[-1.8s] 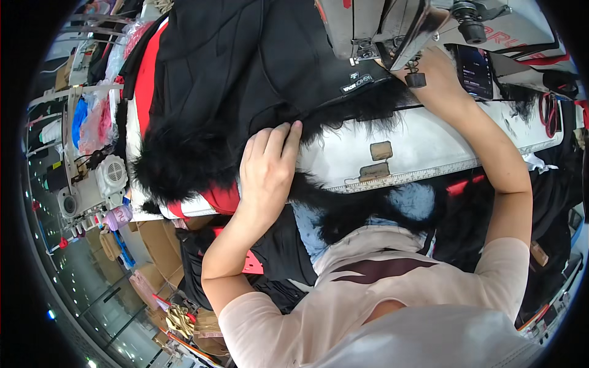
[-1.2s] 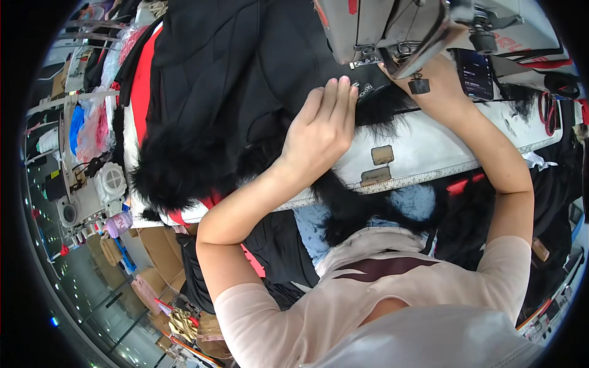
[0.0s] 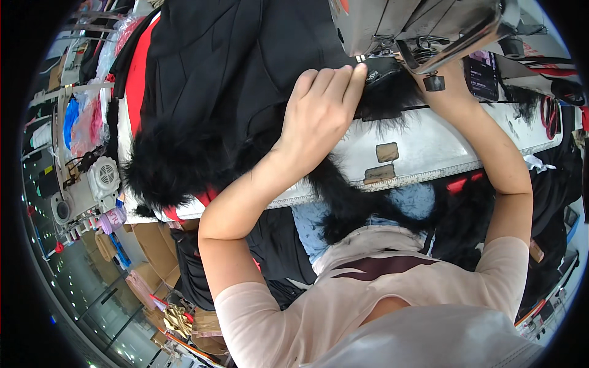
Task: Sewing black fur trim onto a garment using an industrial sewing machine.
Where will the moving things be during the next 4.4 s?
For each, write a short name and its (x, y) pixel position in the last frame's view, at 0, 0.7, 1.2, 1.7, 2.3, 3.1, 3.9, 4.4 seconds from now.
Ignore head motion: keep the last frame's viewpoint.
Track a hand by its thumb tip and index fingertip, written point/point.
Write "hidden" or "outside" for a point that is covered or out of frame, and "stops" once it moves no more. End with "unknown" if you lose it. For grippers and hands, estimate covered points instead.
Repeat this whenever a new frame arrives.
left hand: (343, 96)/(358, 72) (345, 96)/(358, 68) (341, 91)/(352, 65) (339, 78)/(347, 54) (340, 85)/(346, 72) (341, 96)/(350, 68) (340, 95)/(347, 69) (341, 95)/(352, 66)
right hand: (411, 70)/(406, 63) (419, 69)/(418, 66) (413, 63)/(411, 61) (410, 59)/(411, 58) (389, 65)/(377, 52) (413, 65)/(409, 58) stops

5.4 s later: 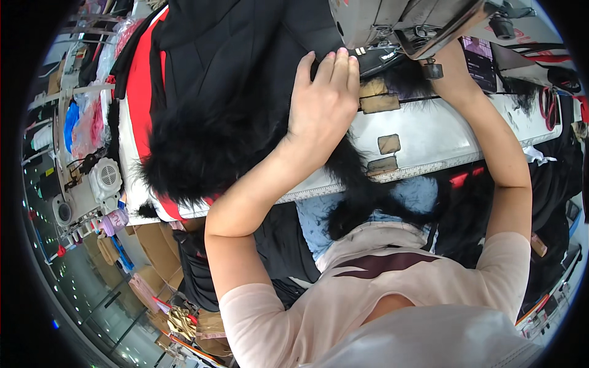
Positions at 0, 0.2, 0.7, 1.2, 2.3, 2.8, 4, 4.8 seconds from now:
black garment: (244, 55) (245, 56) (246, 53) (247, 48) (251, 49) stops
left hand: (340, 86)/(350, 59) (342, 84)/(354, 57) (346, 79)/(352, 56) (336, 79)/(340, 58) (339, 94)/(340, 90) (343, 90)/(356, 69) (340, 96)/(348, 73) (338, 89)/(345, 82)
right hand: (416, 54)/(412, 52) (419, 54)/(417, 51) (427, 62)/(410, 49) (423, 61)/(424, 59) (410, 63)/(404, 54) (404, 67)/(369, 57) (402, 73)/(393, 63) (409, 67)/(406, 60)

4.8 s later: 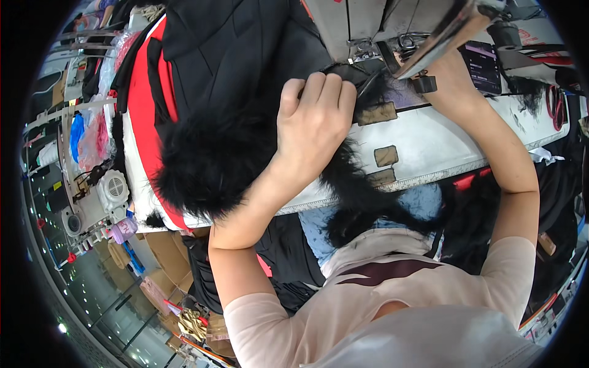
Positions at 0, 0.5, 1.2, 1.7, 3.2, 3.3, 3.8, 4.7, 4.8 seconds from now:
black garment: (244, 64) (245, 61) (235, 58) (234, 47) (233, 60) (230, 62) (237, 60) (238, 67) (243, 59)
black fur trim strip: (346, 175) (346, 175) (346, 175) (366, 177) (343, 183) (340, 183) (344, 172) (348, 180) (351, 189)
left hand: (333, 98)/(340, 90) (334, 94)/(344, 70) (266, 84)/(263, 60) (273, 39)/(291, 21) (303, 109)/(328, 86) (304, 110)/(327, 89) (319, 114)/(323, 102) (325, 120)/(317, 100) (323, 126)/(314, 103)
right hand: (408, 70)/(403, 63) (397, 65)/(393, 57) (407, 61)/(390, 45) (374, 124)/(348, 108) (356, 139)/(328, 122) (358, 139)/(331, 122) (371, 133)/(359, 120) (368, 155)/(349, 139) (355, 175)/(337, 162)

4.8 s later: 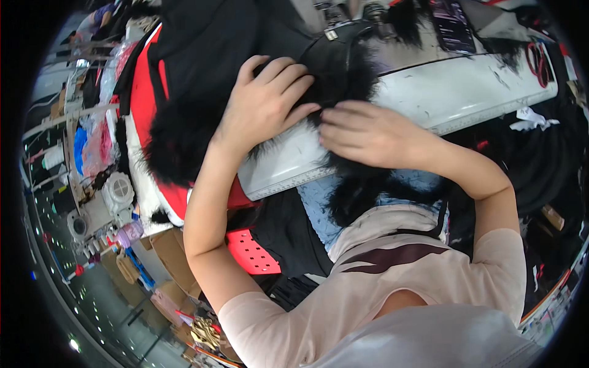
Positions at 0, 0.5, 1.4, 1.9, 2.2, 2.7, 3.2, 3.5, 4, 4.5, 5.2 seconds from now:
black garment: (235, 51) (228, 39) (232, 50) (237, 54) stops
black fur trim strip: (342, 152) (339, 146) (324, 132) (354, 136) (369, 135) (379, 127) (381, 128) (381, 132) (372, 127) (377, 128) (372, 134)
left hand: (311, 103)/(301, 83) (311, 88)/(314, 59) (316, 98)/(318, 87) (328, 82)/(321, 73) (327, 81)/(326, 62) (324, 80)/(329, 60) (322, 85)/(330, 62) (328, 110)/(330, 91) (311, 88)/(316, 75) (336, 108)/(340, 92) (321, 79)/(325, 59)
right hand: (347, 145)/(327, 132) (353, 150)/(339, 136) (343, 108)/(333, 86) (367, 110)/(350, 95) (377, 84)/(345, 63) (369, 50)/(346, 42) (379, 65)/(346, 50) (382, 81)/(350, 66) (367, 76)/(355, 64) (369, 85)/(356, 75) (369, 86)/(343, 78)

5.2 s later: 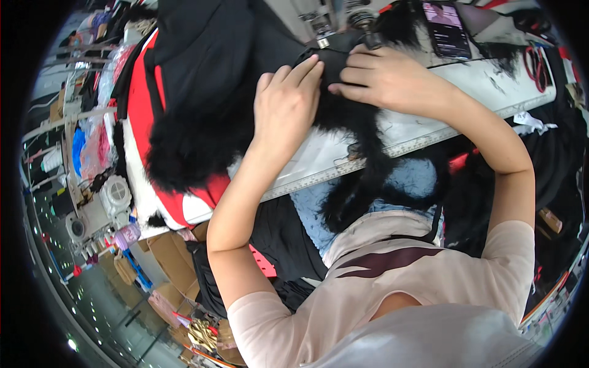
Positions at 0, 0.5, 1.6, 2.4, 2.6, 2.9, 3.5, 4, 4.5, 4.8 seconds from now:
black garment: (232, 60) (230, 56) (237, 64) (236, 51) (233, 55) (234, 59) (239, 60) (231, 41) (229, 43) (225, 48)
black fur trim strip: (368, 140) (370, 139) (369, 141) (372, 146) (374, 147) (377, 146) (358, 143) (313, 144) stops
left hand: (316, 84)/(321, 64) (300, 88)/(314, 64) (342, 96)/(333, 76) (354, 110)/(337, 82) (358, 111)/(338, 81) (360, 109)/(339, 79) (336, 111)/(334, 77) (299, 85)/(319, 56) (304, 88)/(322, 60) (301, 88)/(324, 56)
right hand: (365, 92)/(339, 83) (365, 95)/(340, 82) (381, 97)/(348, 85) (377, 96)/(346, 86) (385, 93)/(349, 86) (380, 51)/(357, 39) (358, 46)/(341, 37) (368, 47)/(360, 36) (370, 49)/(340, 41) (385, 49)/(346, 37)

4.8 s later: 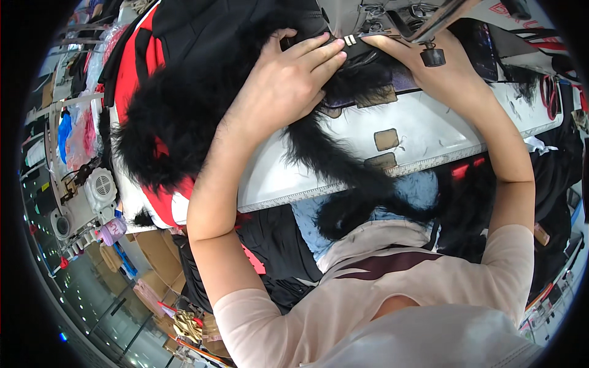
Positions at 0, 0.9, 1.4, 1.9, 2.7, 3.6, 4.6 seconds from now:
black garment: (230, 32) (228, 33) (229, 30) (230, 28) (240, 37) (239, 36) (240, 42)
black fur trim strip: (318, 152) (317, 149) (316, 147) (315, 154) (315, 158) (334, 165) (333, 152)
left hand: (313, 86)/(344, 53) (316, 73)/(338, 53) (319, 72)/(341, 52) (322, 85)/(342, 65) (316, 100)/(318, 93) (324, 115)/(346, 100) (313, 106)/(321, 98)
right hand: (410, 55)/(371, 36) (412, 55)/(375, 37) (404, 47)/(369, 31) (409, 57)/(368, 40) (381, 115)/(362, 95) (346, 176)/(333, 163) (381, 122)/(365, 103)

